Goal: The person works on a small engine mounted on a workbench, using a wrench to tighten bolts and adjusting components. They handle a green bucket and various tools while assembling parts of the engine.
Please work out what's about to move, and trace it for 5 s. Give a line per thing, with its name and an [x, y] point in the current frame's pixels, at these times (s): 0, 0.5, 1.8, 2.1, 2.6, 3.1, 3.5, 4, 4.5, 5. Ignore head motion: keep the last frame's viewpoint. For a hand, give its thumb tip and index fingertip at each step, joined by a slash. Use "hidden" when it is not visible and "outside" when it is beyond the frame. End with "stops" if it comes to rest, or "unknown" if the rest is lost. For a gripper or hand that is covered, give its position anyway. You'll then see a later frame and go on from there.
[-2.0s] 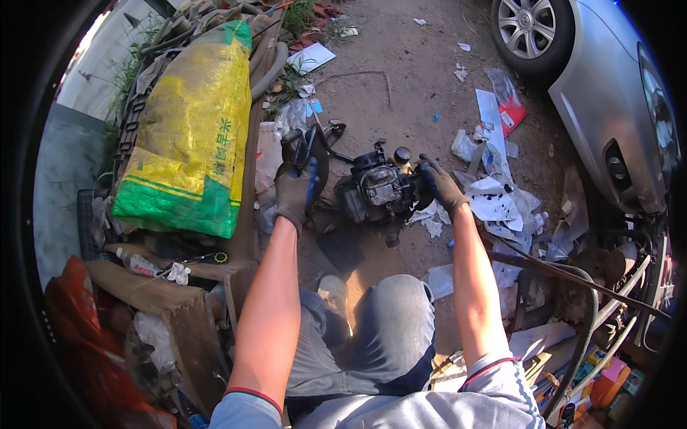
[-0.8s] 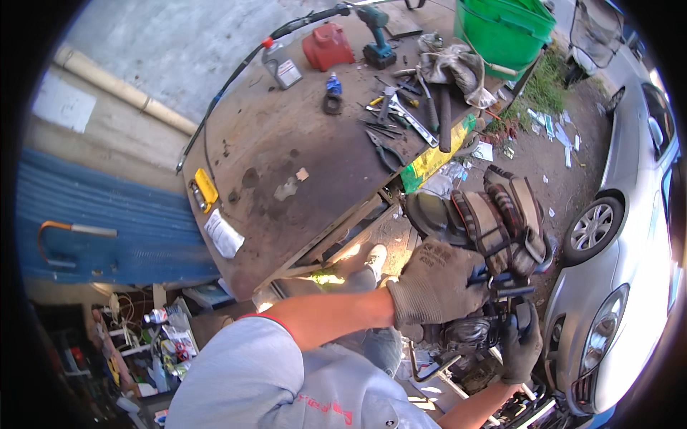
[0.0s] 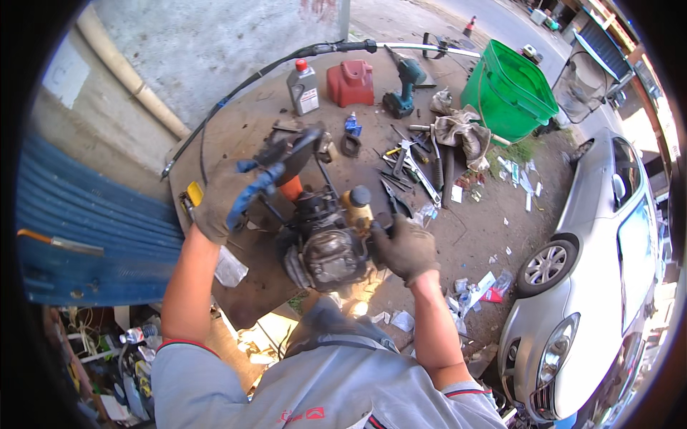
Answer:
small engine on backpack frame: [322, 234] [294, 200] [287, 195] [283, 193] [291, 201] [294, 203] [292, 205] [292, 205] hidden hidden
dark foam air filter ring: [351, 145] [351, 145] [351, 145] [351, 145] [351, 145] [351, 145] [354, 140] [476, 215] [533, 191] [556, 165]
black air filter cover: [376, 249] [344, 239] [336, 218] [331, 217] [365, 213] [369, 215] [369, 215] [369, 215] hidden hidden
left hand: [275, 164]/[269, 179] [240, 139]/[231, 136] [327, 229]/[323, 199] [321, 226]/[321, 194] [310, 225]/[312, 204] [320, 238]/[319, 205] [337, 292]/[325, 274] [469, 219]/[456, 194] [533, 189]/[535, 188] [557, 167]/[559, 166]
right hand: [376, 227]/[391, 230] [346, 210]/[363, 225] [347, 244]/[341, 173] [342, 241]/[338, 174] [380, 240]/[383, 175] [363, 164]/[361, 150] [368, 142]/[364, 145] [484, 215]/[476, 217] [537, 204]/[526, 202] [559, 166]/[551, 169]

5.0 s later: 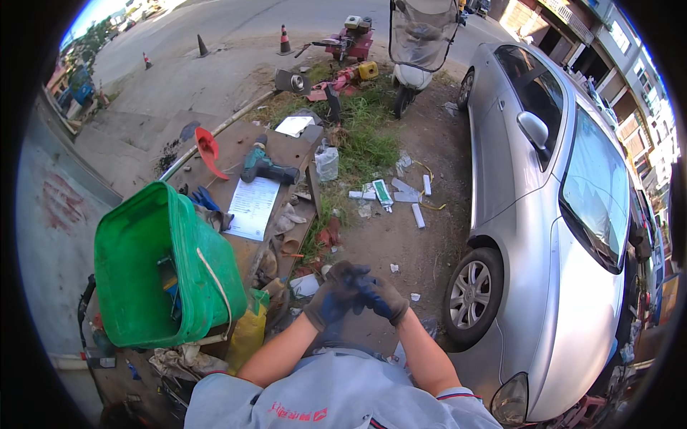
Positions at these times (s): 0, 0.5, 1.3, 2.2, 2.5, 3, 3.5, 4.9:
dark foam air filter ring: [349, 281] [373, 0] [360, 155] [352, 150] [359, 145] [356, 4] [341, 5] [358, 155]
left hand: [353, 285]/[364, 267] [299, 248]/[305, 247] [320, 264]/[324, 264] [348, 159]/[340, 156] [352, 162]/[347, 147] [330, 199]/[310, 190] [341, 258]/[333, 256] [361, 168]/[353, 159]
right hand: [359, 277]/[350, 284] [389, 17]/[370, 23] [359, 150]/[364, 151] [367, 155]/[362, 155] [378, 134]/[366, 145] [360, 25]/[352, 32] [356, 19]/[346, 24] [360, 135]/[356, 146]

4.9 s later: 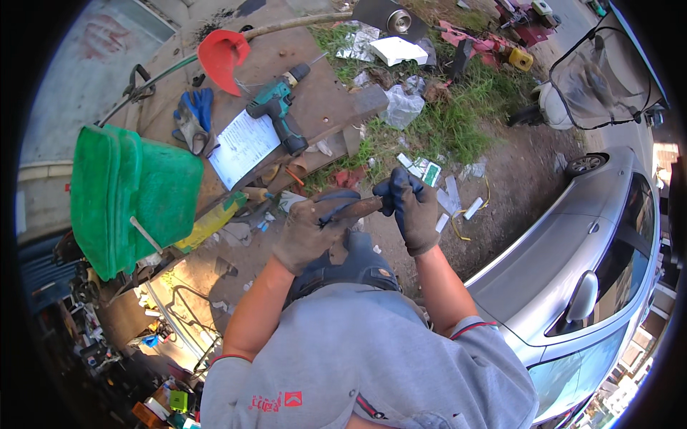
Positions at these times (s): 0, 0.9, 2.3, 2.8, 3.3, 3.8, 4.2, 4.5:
dark foam air filter ring: [360, 209] [349, 188] [277, 219] [141, 317] [104, 312] [91, 296] [86, 293] [83, 292]
left hand: [352, 223]/[356, 201] [348, 198]/[353, 186] [244, 291]/[241, 282] [142, 329]/[139, 319] [105, 321]/[100, 312] [98, 319]/[95, 314] [85, 305]/[79, 300] [82, 301]/[73, 295]
right hand: [394, 177]/[380, 183] [373, 202]/[368, 189] [298, 225]/[301, 229] [139, 307]/[141, 303] [109, 307]/[107, 302] [91, 294]/[89, 287] [86, 291]/[85, 283] [83, 289]/[83, 281]

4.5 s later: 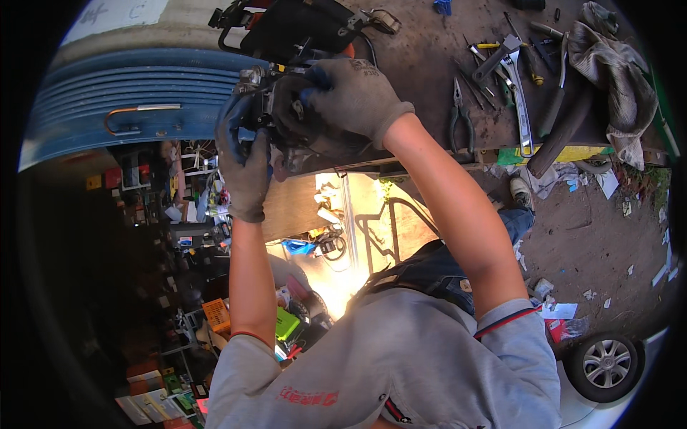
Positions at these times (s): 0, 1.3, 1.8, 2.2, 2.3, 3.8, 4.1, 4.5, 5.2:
dark foam air filter ring: [295, 107] [299, 101] [294, 107] [334, 70] [337, 70] [296, 113] stops
left hand: [264, 131]/[244, 104] [258, 132]/[237, 104] [256, 126]/[245, 100] [266, 129]/[251, 101] [267, 128]/[251, 99] [274, 135]/[254, 106] [302, 132]/[260, 96] [294, 124]/[256, 96] [296, 130]/[279, 107]
right hand: [307, 95]/[312, 82] [322, 90]/[323, 76] [313, 96]/[317, 84] [353, 68]/[357, 55] [355, 67]/[359, 51] [316, 124]/[323, 93] [320, 120]/[323, 91] [307, 102]/[319, 93] [305, 105]/[315, 96]

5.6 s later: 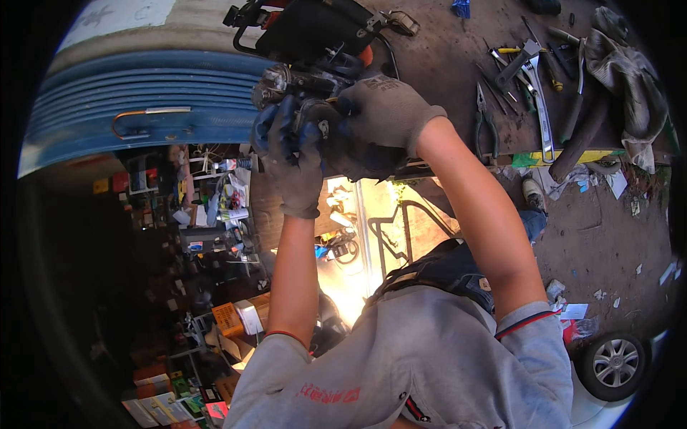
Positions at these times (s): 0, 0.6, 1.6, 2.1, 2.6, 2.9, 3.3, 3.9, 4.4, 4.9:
small engine on backpack frame: [301, 80] [300, 80] [299, 81] [298, 83] [300, 86] [300, 87] [300, 87] [299, 98] stops
dark foam air filter ring: [320, 121] [322, 121] [336, 121] [337, 125] [339, 123] [339, 126] [337, 125] [354, 144] [366, 158] [355, 130]
left hand: [314, 128]/[285, 104] [336, 150]/[304, 111] [344, 161]/[313, 125] [345, 159]/[314, 126] [349, 157]/[315, 123] [349, 157]/[316, 124] [348, 158]/[314, 121] [355, 195]/[323, 162] [343, 180]/[369, 184] [320, 171]/[337, 164]
right hand: [345, 118]/[345, 108] [345, 125]/[339, 102] [355, 144]/[360, 123] [357, 142]/[364, 130] [356, 138]/[355, 114] [359, 143]/[357, 118] [352, 136]/[358, 121] [373, 144]/[378, 132] [387, 157]/[361, 112] [360, 124]/[370, 115]

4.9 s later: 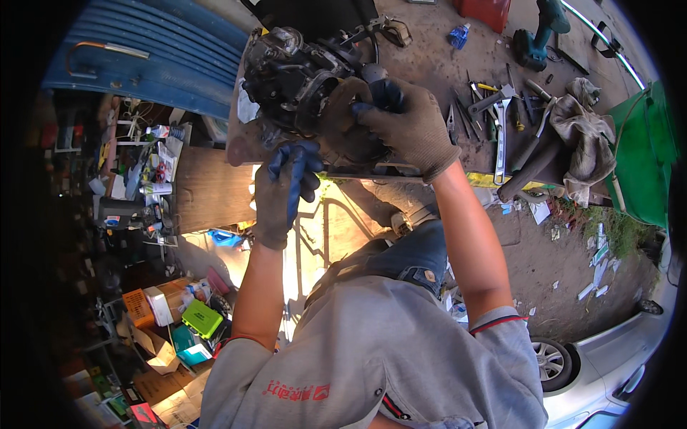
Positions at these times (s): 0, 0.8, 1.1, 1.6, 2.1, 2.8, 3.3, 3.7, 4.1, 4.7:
dark foam air filter ring: [350, 118] [350, 126] [367, 138] [374, 153] [365, 124] [334, 103] [327, 102] [320, 99] [327, 101] [321, 110]
left hand: [299, 150]/[315, 147] [330, 166]/[342, 153] [321, 162]/[346, 154] [325, 164]/[345, 157] [331, 164]/[329, 149] [331, 136]/[310, 94] [331, 133]/[303, 94] [322, 116]/[291, 94] [319, 119]/[311, 90] [311, 150]/[296, 98]
right hand: [361, 114]/[367, 108] [361, 122]/[354, 106] [369, 134]/[353, 106] [379, 153]/[365, 116] [380, 126]/[379, 106] [347, 105]/[354, 92] [349, 103]/[352, 89] [343, 98]/[349, 82] [335, 90]/[345, 87] [351, 130]/[362, 118]

